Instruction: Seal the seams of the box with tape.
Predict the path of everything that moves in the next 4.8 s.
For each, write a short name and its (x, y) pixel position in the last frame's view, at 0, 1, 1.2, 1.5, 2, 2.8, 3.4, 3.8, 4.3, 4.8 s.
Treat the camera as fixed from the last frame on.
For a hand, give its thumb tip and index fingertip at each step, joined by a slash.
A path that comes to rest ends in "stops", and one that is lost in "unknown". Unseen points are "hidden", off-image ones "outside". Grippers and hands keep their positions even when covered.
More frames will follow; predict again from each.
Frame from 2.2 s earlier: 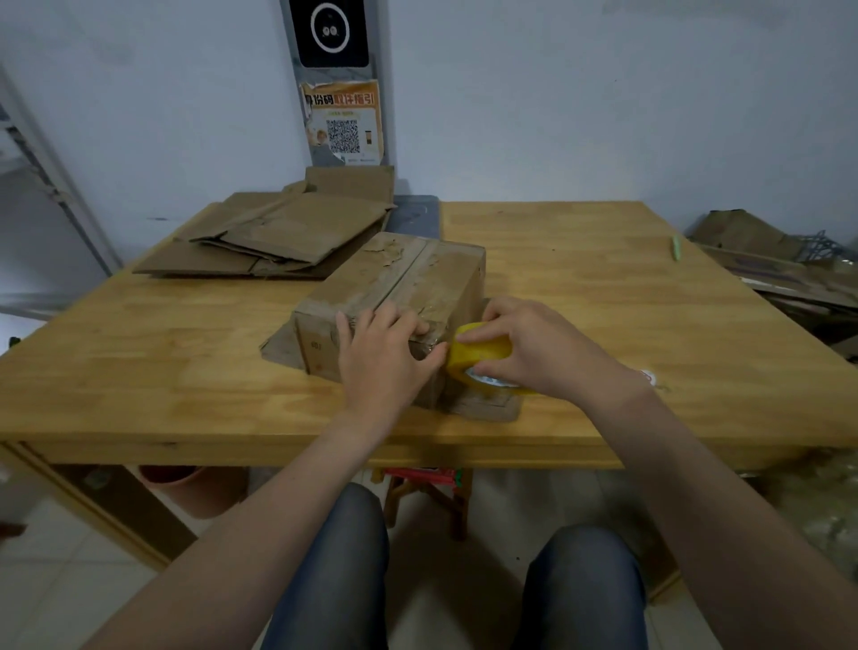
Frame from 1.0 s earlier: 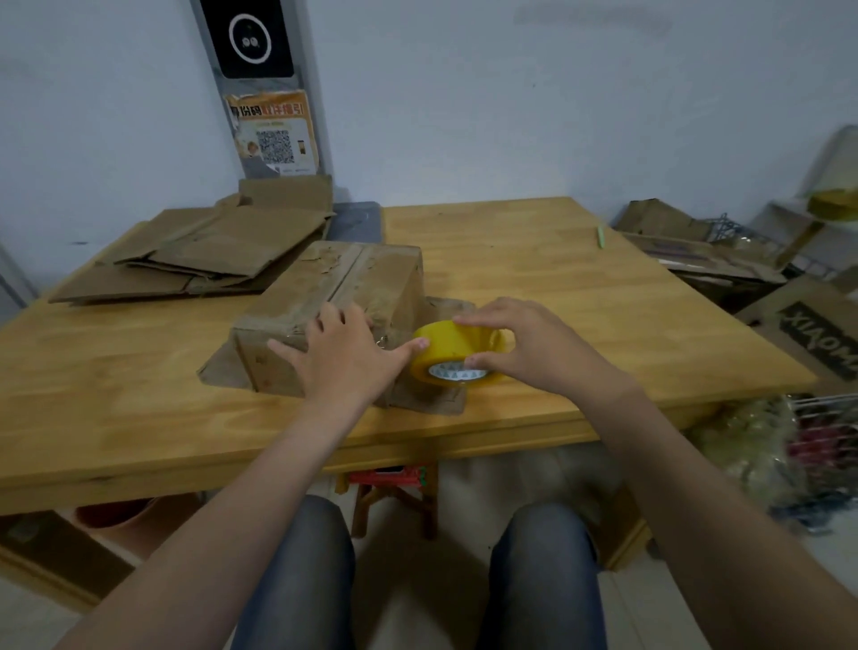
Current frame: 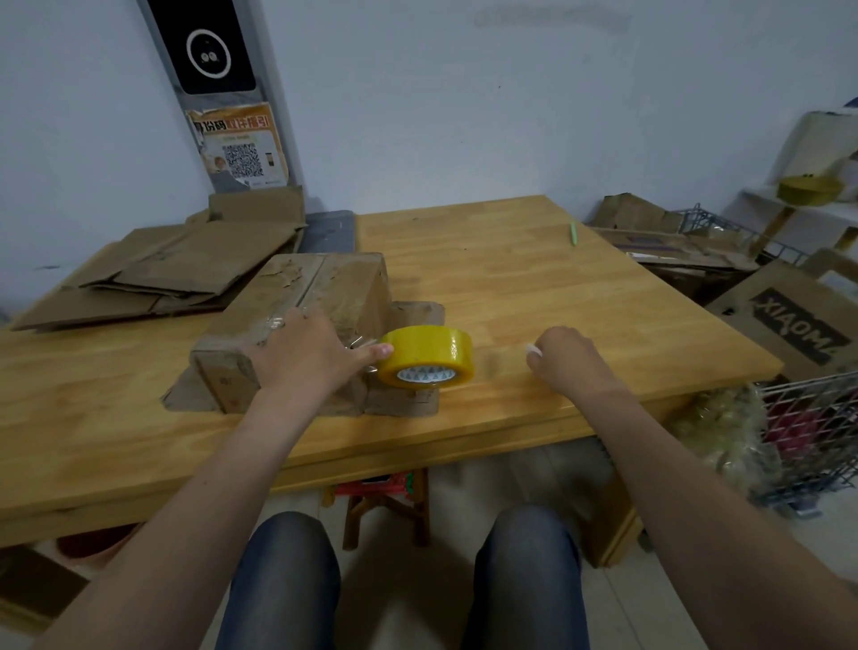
brown cardboard box: (298, 319) (303, 331) (307, 333) (352, 338) (398, 345) (465, 318) (468, 305) (469, 304) (462, 306) (458, 302)
yellow tape roll: (426, 357) (423, 344) (425, 347) (440, 376) (440, 410) (424, 351) (422, 341) (423, 343) (412, 355) (422, 358)
small white box cutter: (534, 351) (329, 253) (342, 259) (392, 275) (431, 293) (431, 253) (417, 265) (402, 266) (372, 276) (366, 294)
left hand: (401, 343)/(323, 337) (390, 342)/(325, 333) (389, 345)/(335, 339) (399, 363)/(352, 342) (396, 383)/(354, 333) (398, 318)/(397, 275) (376, 286)/(364, 278) (409, 313)/(371, 313) (392, 319)/(381, 317) (391, 323)/(380, 333)
right hand: (532, 349)/(554, 370) (325, 246)/(332, 251) (339, 253)/(344, 259) (391, 267)/(396, 271) (430, 302)/(437, 296) (432, 267)/(424, 258) (416, 274)/(419, 280) (398, 275)/(404, 284) (378, 278)/(366, 287) (371, 305)/(369, 309)

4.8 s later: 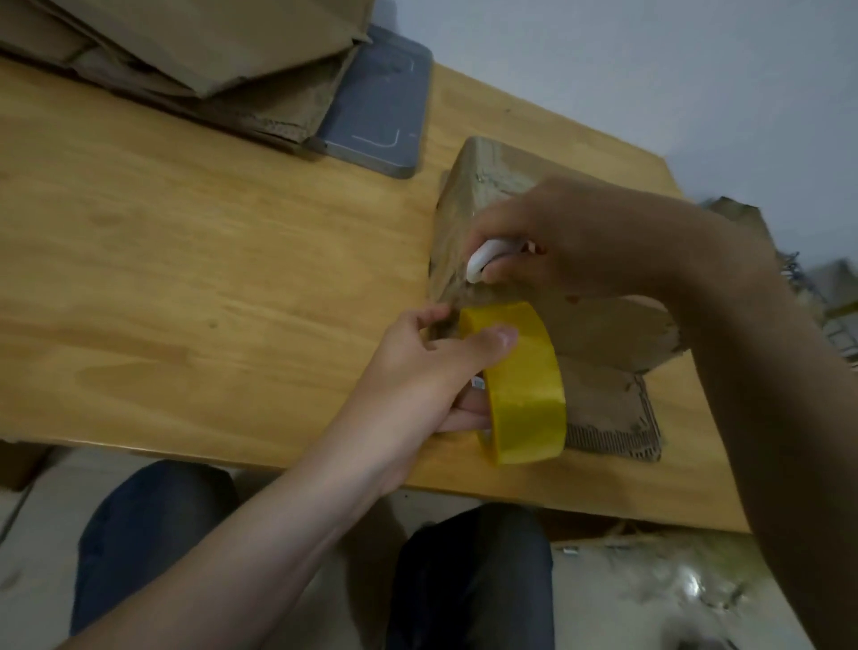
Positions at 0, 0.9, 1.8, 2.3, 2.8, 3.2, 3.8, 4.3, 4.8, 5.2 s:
yellow tape roll: (512, 383) (517, 383) (519, 383) (512, 390) (356, 303) (341, 276) (349, 269) (465, 166) (561, 224) (532, 252)
small white box cutter: (492, 257) (493, 260) (523, 271) (565, 262) (578, 214) (601, 229) (636, 253) (665, 273) (757, 426) hidden
left hand: (511, 328)/(459, 307) (528, 339)/(501, 306) (524, 333)/(496, 304) (520, 346)/(491, 308) (406, 258)/(353, 195) (392, 234)/(330, 173) (401, 230)/(348, 163) (531, 200)/(528, 77) (625, 283)/(658, 190) (596, 285)/(615, 206)
right hand: (479, 269)/(468, 269) (479, 275)/(473, 277) (506, 284)/(517, 284) (546, 274)/(554, 276) (571, 216)/(546, 179) (461, 246)/(462, 214) (542, 226)/(511, 205) (657, 274)/(643, 301) (760, 414)/(766, 416) (726, 375)/(744, 306)

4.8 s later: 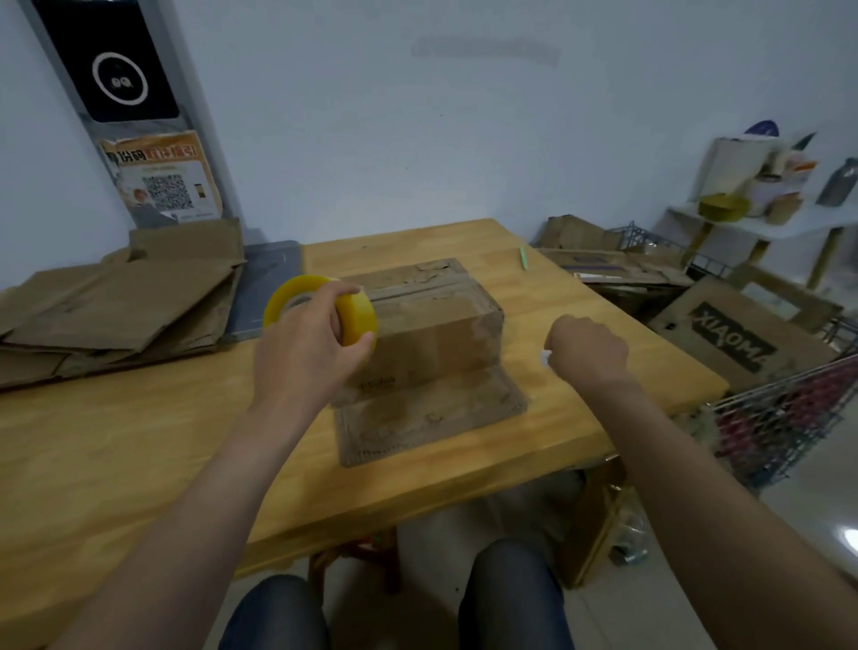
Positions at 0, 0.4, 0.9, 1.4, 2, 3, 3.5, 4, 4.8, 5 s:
brown cardboard box: (418, 346) (418, 346) (402, 349) (414, 349) (395, 341) stops
yellow tape roll: (322, 319) (321, 338) (255, 357) (210, 378) (206, 381) (336, 375) (432, 356) (484, 350) (531, 358) (534, 365)
small white box cutter: (547, 358) hidden hidden hidden (566, 387) stops
left hand: (370, 328)/(354, 283) (363, 336)/(347, 297) (295, 347)/(271, 312) (251, 368)/(223, 331) (241, 369)/(215, 331) (266, 335)/(250, 338) (367, 325)/(376, 346) (351, 317)/(357, 336) (288, 364)/(297, 380) (289, 359)/(296, 372)
right hand: (552, 349)/(558, 349) (512, 339)/(498, 296) (467, 342)/(478, 357) (417, 376)/(402, 346) (348, 373)/(363, 344) (324, 386)/(298, 330) (427, 359)/(391, 324) (467, 359)/(424, 341) (524, 377)/(490, 359) (524, 380)/(489, 356)

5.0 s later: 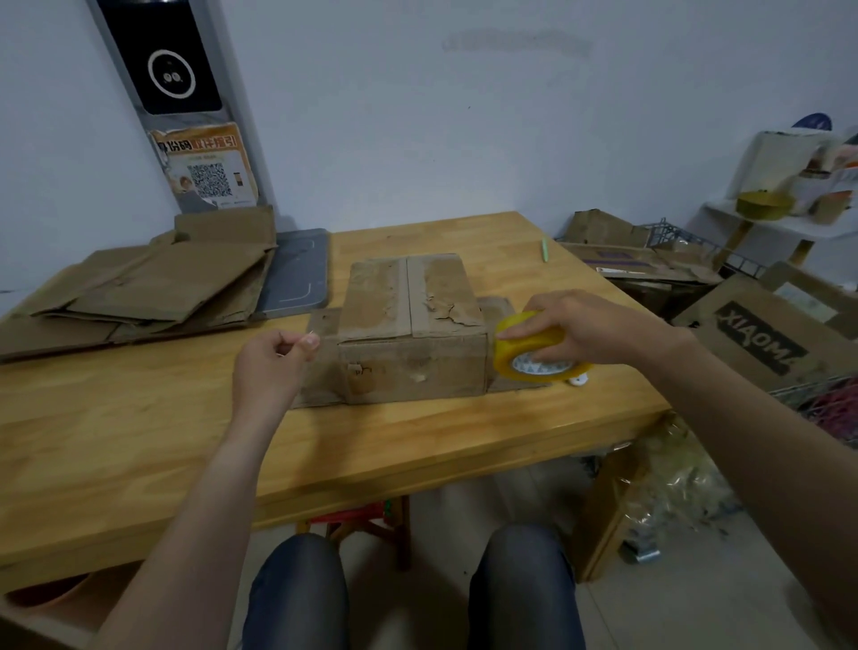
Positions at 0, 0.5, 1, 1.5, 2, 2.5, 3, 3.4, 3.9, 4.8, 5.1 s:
yellow tape roll: (539, 347) (536, 337) (526, 335) (520, 334) (511, 333) (489, 333) (474, 337) (473, 339) (470, 339) stops
left hand: (310, 331)/(316, 344) (307, 337)/(312, 348) (311, 336)/(315, 344) (326, 334)/(332, 336) (328, 343)/(310, 334) (289, 350)/(304, 332) (408, 383)/(395, 326) (366, 369)/(345, 322) (353, 384)/(319, 324) (439, 374)/(425, 310) (421, 370)/(428, 309)
right hand: (529, 361)/(496, 337) (523, 352)/(491, 328) (515, 357)/(486, 332) (504, 348)/(477, 328) (495, 350)/(473, 328) (473, 349)/(450, 326) (457, 346)/(434, 323) (459, 346)/(435, 324) (457, 347)/(432, 326) (459, 355)/(428, 322) (460, 351)/(435, 298)

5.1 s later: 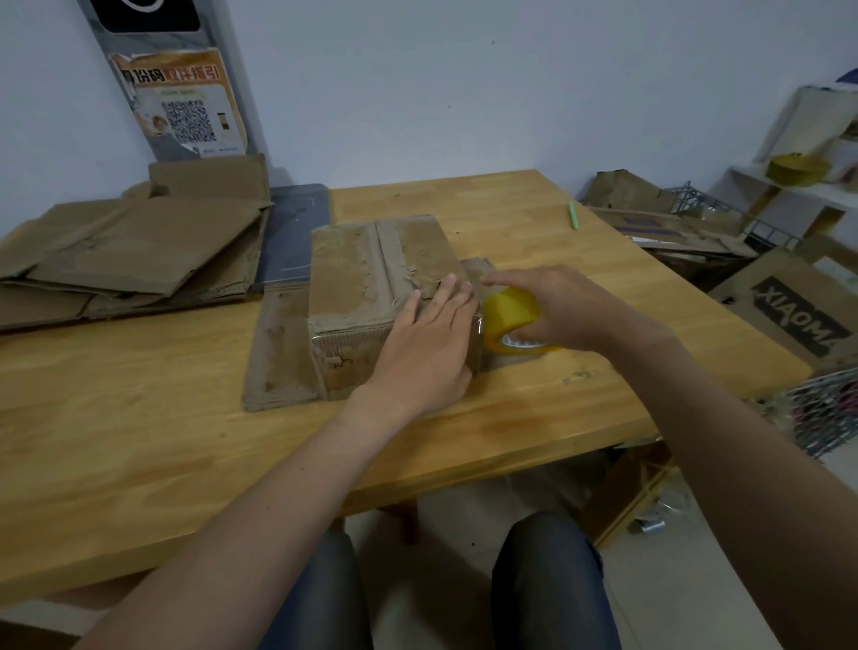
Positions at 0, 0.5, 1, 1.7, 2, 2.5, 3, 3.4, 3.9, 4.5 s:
brown cardboard box: (389, 306) (389, 306) (389, 306) (389, 306) (389, 306) (370, 319) (332, 335) (313, 349) (312, 349) (269, 385)
yellow tape roll: (517, 323) (516, 328) (517, 331) (517, 338) (512, 341) (510, 341) (478, 372) (467, 387) (481, 371) (389, 429)
left hand: (465, 360)/(473, 288) (465, 344)/(467, 291) (480, 326)/(457, 303) (364, 342)/(365, 319) (301, 353)/(307, 328) (291, 365)/(303, 332) (411, 363)/(420, 325) (404, 371)/(399, 361) (420, 362)/(398, 368) (322, 414)/(295, 416)
right hand: (510, 338)/(481, 275) (506, 338)/(469, 303) (507, 338)/(469, 310) (505, 340)/(460, 310) (501, 346)/(455, 314) (498, 344)/(455, 314) (461, 381)/(427, 278) (463, 405)/(462, 342) (470, 391)/(452, 341) (375, 450)/(361, 378)

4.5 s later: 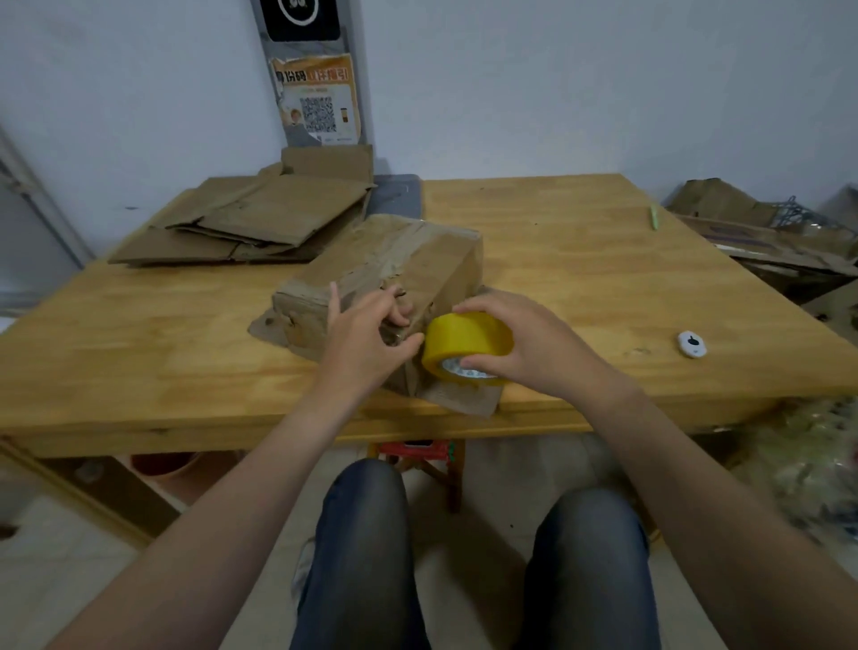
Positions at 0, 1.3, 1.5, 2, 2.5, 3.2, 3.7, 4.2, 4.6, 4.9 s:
brown cardboard box: (386, 298) (389, 292) (389, 293) (385, 294) (378, 293) (374, 295) (390, 303) (498, 324) (513, 319) (524, 309)
yellow tape roll: (469, 348) (483, 337) (484, 337) (479, 337) (475, 343) (472, 354) (473, 364) (443, 367) (450, 339) (451, 328)
small white box cutter: (692, 344) (619, 348) (600, 353) (579, 318) (463, 218) (412, 243) (426, 241) (542, 277) (531, 274) (470, 222)
left hand: (415, 335)/(397, 330) (464, 316)/(431, 315) (467, 314)/(443, 300) (458, 338)/(451, 291) (444, 355)/(445, 299) (427, 365)/(437, 310) (426, 370)/(439, 312) (399, 331)/(446, 308) (414, 304)/(461, 288) (422, 302)/(464, 274)
right hand: (457, 361)/(452, 306) (609, 351)/(607, 344) (590, 359)/(592, 337) (561, 311)/(582, 319) (464, 215)/(464, 205) (410, 249)/(415, 251) (423, 248)/(428, 248) (551, 279)/(563, 291) (525, 282)/(537, 285) (468, 238)/(476, 246)

